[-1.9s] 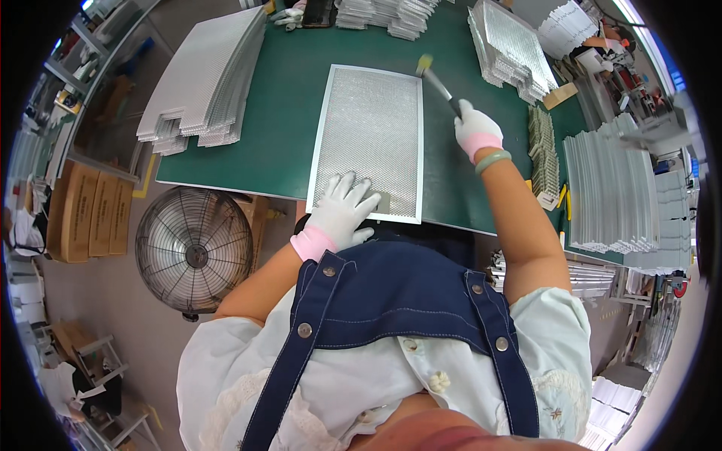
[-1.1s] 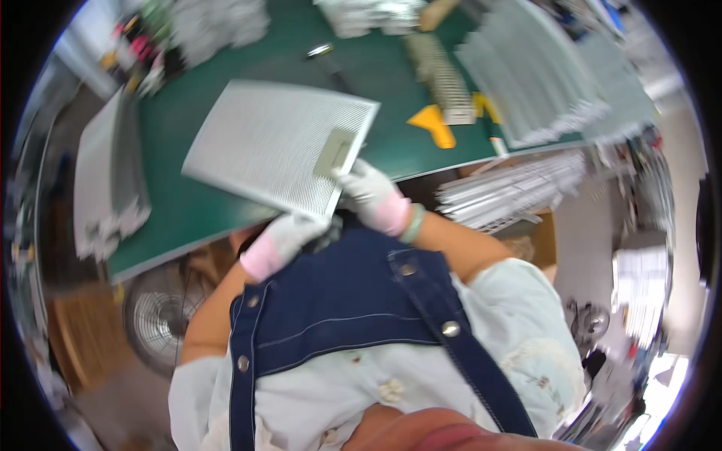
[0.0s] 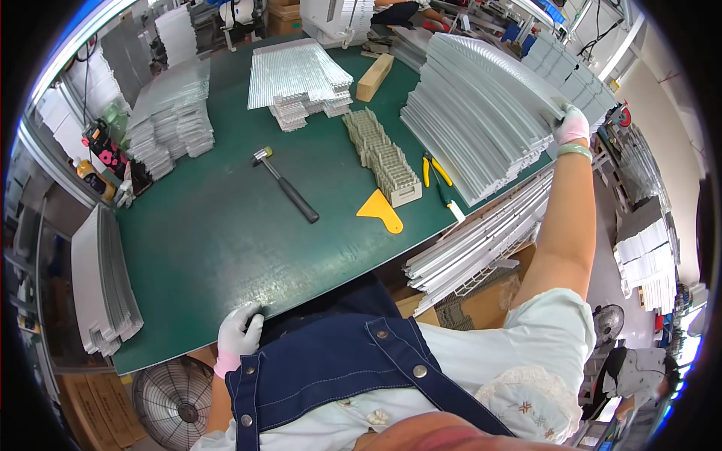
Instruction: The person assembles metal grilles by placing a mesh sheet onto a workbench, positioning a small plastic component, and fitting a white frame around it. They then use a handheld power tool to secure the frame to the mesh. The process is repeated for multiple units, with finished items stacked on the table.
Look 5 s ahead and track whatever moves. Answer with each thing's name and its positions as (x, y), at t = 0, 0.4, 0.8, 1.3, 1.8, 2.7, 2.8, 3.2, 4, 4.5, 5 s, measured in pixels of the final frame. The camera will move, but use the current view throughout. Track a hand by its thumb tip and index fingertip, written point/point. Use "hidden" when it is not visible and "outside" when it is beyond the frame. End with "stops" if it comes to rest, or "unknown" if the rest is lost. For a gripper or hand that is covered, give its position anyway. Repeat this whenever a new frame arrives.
fine notched mesh sheet: (90, 276) (90, 276) (90, 276) (90, 274) (242, 237) (261, 245) (261, 245) (261, 245) (261, 245) (261, 245) hidden
coarse notched mesh sheet: (171, 90) (171, 90) (171, 90) (171, 90) (171, 90) (173, 65) (176, 69) (172, 19) (171, 39) (201, 183) (245, 246)
left hand: (258, 318)/(256, 309) (135, 296)/(123, 285) (92, 315)/(90, 310) (68, 310)/(63, 313) (239, 308)/(214, 305) (151, 122)/(147, 124) (154, 117)/(152, 121) (152, 128)/(145, 129) (150, 111)/(141, 115) (166, 223)/(151, 226) (220, 283)/(204, 288)
right hand: (566, 103)/(561, 101) (552, 128)/(574, 124) (322, 284)/(315, 267) (331, 278)/(323, 260) (280, 284)/(268, 258) (215, 38)/(216, 38) (213, 50)/(218, 48) (221, 9)/(218, 8) (224, 3)/(224, 1) (241, 189)/(256, 175) (281, 254)/(294, 237)

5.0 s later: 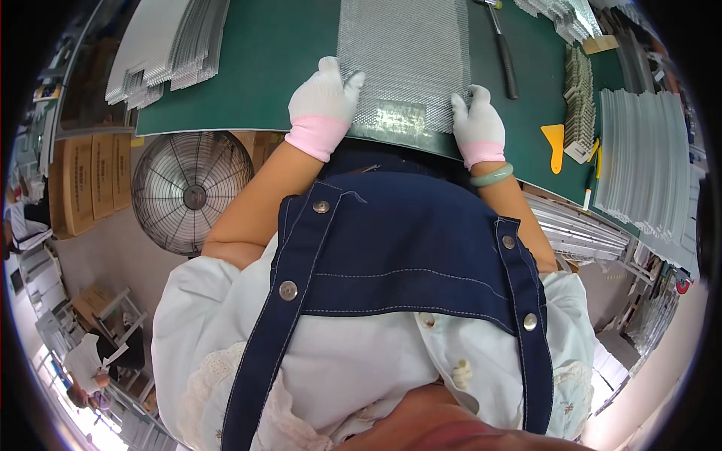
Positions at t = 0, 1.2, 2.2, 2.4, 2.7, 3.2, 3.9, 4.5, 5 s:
shiny notched mesh sheet: hidden hidden outside outside outside (437, 48) (401, 50) (398, 48) (400, 55)
left hand: (364, 75)/(332, 68) (358, 71)/(352, 40) (368, 88)/(345, 59) (366, 89)/(345, 62) (370, 84)/(347, 61) (378, 61)/(339, 26) (365, 84)/(331, 66) (357, 83)/(325, 69) (363, 100)/(362, 60)
right hand: (453, 95)/(471, 90) (440, 93)/(456, 64) (593, 12)/(585, 8) (563, 4)/(546, 8) outside (472, 93)/(492, 74) (438, 109)/(470, 84) (435, 108)/(466, 84) (432, 112)/(444, 77)

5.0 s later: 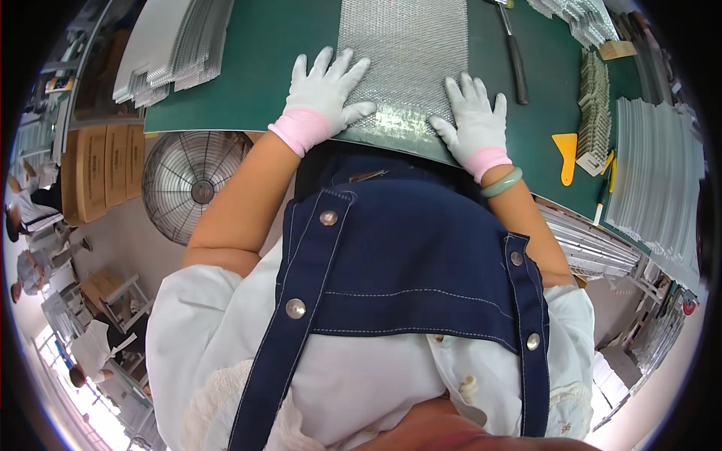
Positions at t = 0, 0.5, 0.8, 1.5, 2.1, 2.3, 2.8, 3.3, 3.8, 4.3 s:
shiny notched mesh sheet: (404, 54) (407, 38) (419, 60) (412, 77) (412, 72) (412, 71) (409, 73) (412, 76) (417, 77) (426, 64)
gray-green plastic latch: hidden hidden (575, 169) (433, 195) (408, 154) (407, 157) (402, 153) (403, 154) (409, 153) (411, 148)
left hand: (365, 99)/(365, 59) (351, 109)/(358, 55) (361, 129)/(368, 78) (365, 142)/(368, 143) (371, 133)/(379, 134) (371, 135)/(380, 134) (386, 151)/(388, 153) (382, 149)/(386, 153) (385, 159)/(389, 164) (422, 121)/(446, 97)
right hand: (437, 113)/(451, 78) (529, 118)/(548, 103) (573, 183)/(586, 165) (437, 212)/(445, 186) (414, 152)/(405, 147) (411, 155)/(404, 149) (425, 147)/(412, 147) (445, 153)/(431, 151) (447, 158)/(432, 158) (408, 152)/(393, 167)

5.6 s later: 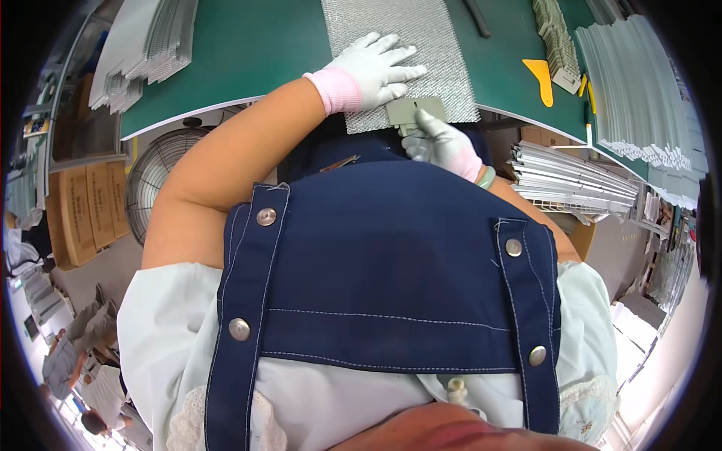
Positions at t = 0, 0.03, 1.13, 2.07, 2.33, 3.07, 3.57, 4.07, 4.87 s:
shiny notched mesh sheet: (400, 39) (400, 38) (403, 45) (404, 44) (387, 34) (403, 10) (384, 27) stops
gray-green plastic latch: (415, 112) (413, 112) (421, 111) (422, 106) (409, 99) (417, 70) (402, 93) stops
white metal frame strip: hidden hidden hidden hidden hidden (565, 212) (584, 157) (494, 171) (390, 131)
left hand: (400, 85)/(422, 65) (400, 85)/(422, 65) (408, 87)/(427, 65) (402, 80)/(425, 64) (394, 121)/(428, 62) (438, 91)/(445, 35) (532, 171)/(549, 137) outside (314, 64)/(297, 54)
right hand: (421, 108)/(407, 123) (420, 109)/(406, 124) (427, 109)/(419, 112) (425, 112)/(410, 112) (447, 128)/(441, 123) (571, 206)/(562, 200) (549, 144)/(532, 134) (633, 189)/(640, 175) (447, 60)/(460, 34)

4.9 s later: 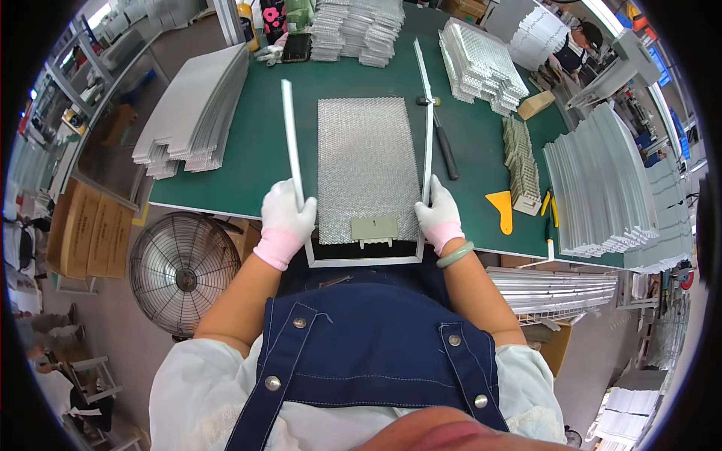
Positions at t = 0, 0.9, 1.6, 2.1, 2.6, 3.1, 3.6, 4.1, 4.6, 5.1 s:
shiny notched mesh sheet: (367, 167) (367, 167) (367, 167) (372, 184) (377, 186) (383, 183) (389, 171) (397, 172) (387, 178) (384, 180)
white metal frame strip: (365, 262) (378, 270) (371, 282) (372, 281) (369, 278) (369, 273) (374, 269) (367, 254) (368, 272) (367, 272)
left hand: (313, 200)/(302, 188) (326, 232)/(323, 237) (322, 240)/(323, 246) (328, 243)/(332, 243) (326, 237)/(330, 234) (328, 230)/(333, 229) (337, 243)/(337, 242) (345, 221)/(344, 231) (328, 230)/(332, 230) (330, 233)/(336, 232)
right hand: (419, 201)/(433, 175) (433, 223)/(444, 225) (423, 244)/(416, 247) (424, 238)/(422, 239) (425, 240)/(420, 239) (425, 246)/(423, 243) (428, 242)/(412, 234) (433, 236)/(424, 235) (424, 248)/(417, 245) (423, 248)/(417, 245)

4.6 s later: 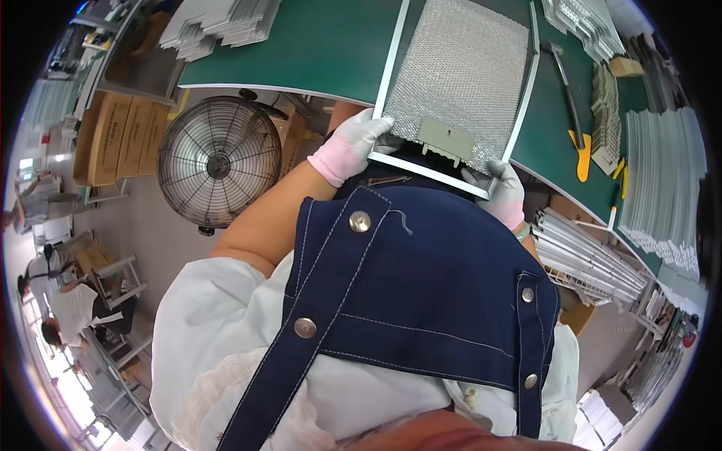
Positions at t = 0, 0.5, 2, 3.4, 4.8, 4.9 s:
shiny notched mesh sheet: (463, 79) (459, 81) (455, 83) (454, 93) (452, 110) (456, 110)
gray-green plastic latch: (446, 140) (446, 140) (446, 140) (443, 148) (444, 151) (450, 155)
left hand: (392, 117)/(396, 118) (395, 121)/(400, 122) (381, 126)/(372, 137) (391, 121)/(392, 114) (407, 118)/(413, 113) (410, 120)/(416, 117)
right hand: (493, 163)/(486, 157) (492, 163)/(486, 158) (488, 162)/(478, 153) (486, 156)/(483, 147) (502, 152)/(494, 146) (505, 151)/(496, 146)

